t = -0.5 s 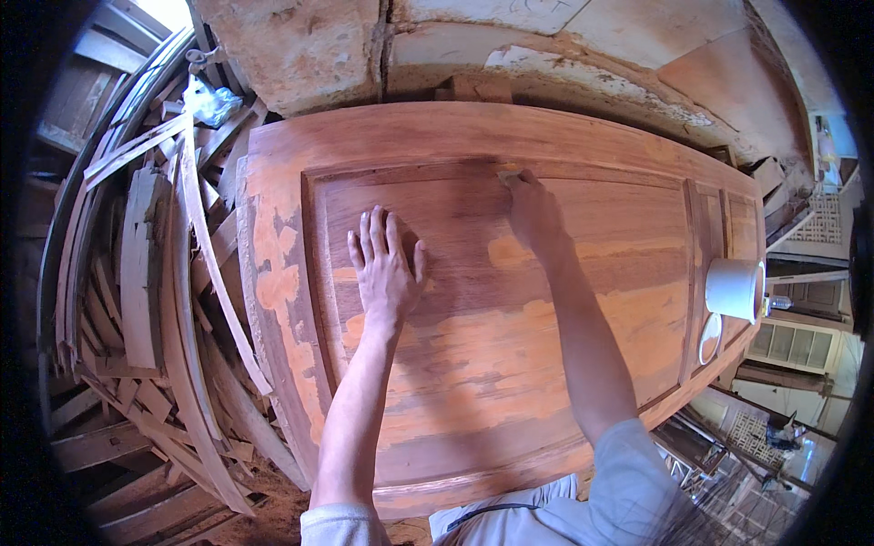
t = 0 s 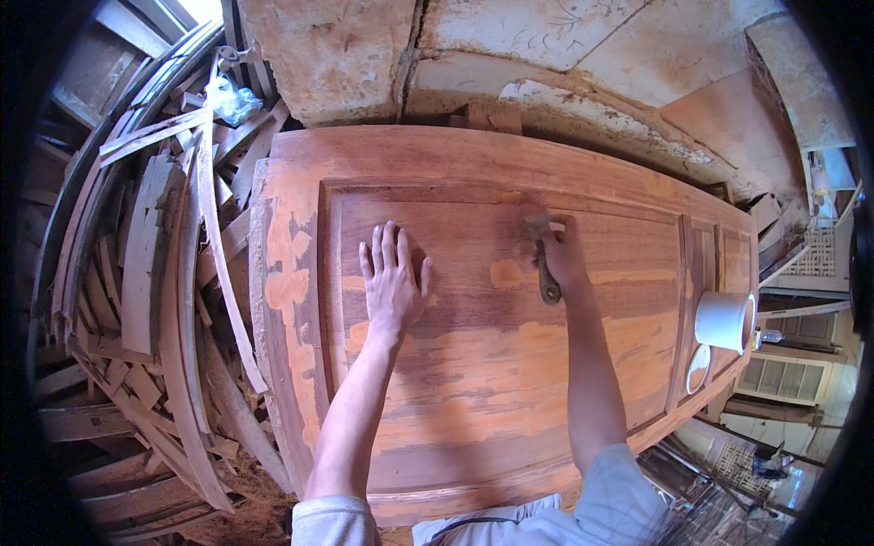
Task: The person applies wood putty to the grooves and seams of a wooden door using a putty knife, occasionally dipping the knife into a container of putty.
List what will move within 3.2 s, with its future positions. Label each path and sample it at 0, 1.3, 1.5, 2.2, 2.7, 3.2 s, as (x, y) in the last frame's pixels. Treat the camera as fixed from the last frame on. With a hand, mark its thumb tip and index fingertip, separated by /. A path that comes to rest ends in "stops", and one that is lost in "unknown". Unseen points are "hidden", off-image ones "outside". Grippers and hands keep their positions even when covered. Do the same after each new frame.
putty knife with dark handle: (542, 257) (519, 237) (556, 235) (523, 141) (523, 146) (520, 152)
right hand: (543, 226)/(545, 221) (521, 209)/(525, 207) (554, 203)/(552, 200) (520, 176)/(517, 170) (525, 185)/(522, 178) (525, 190)/(498, 172)

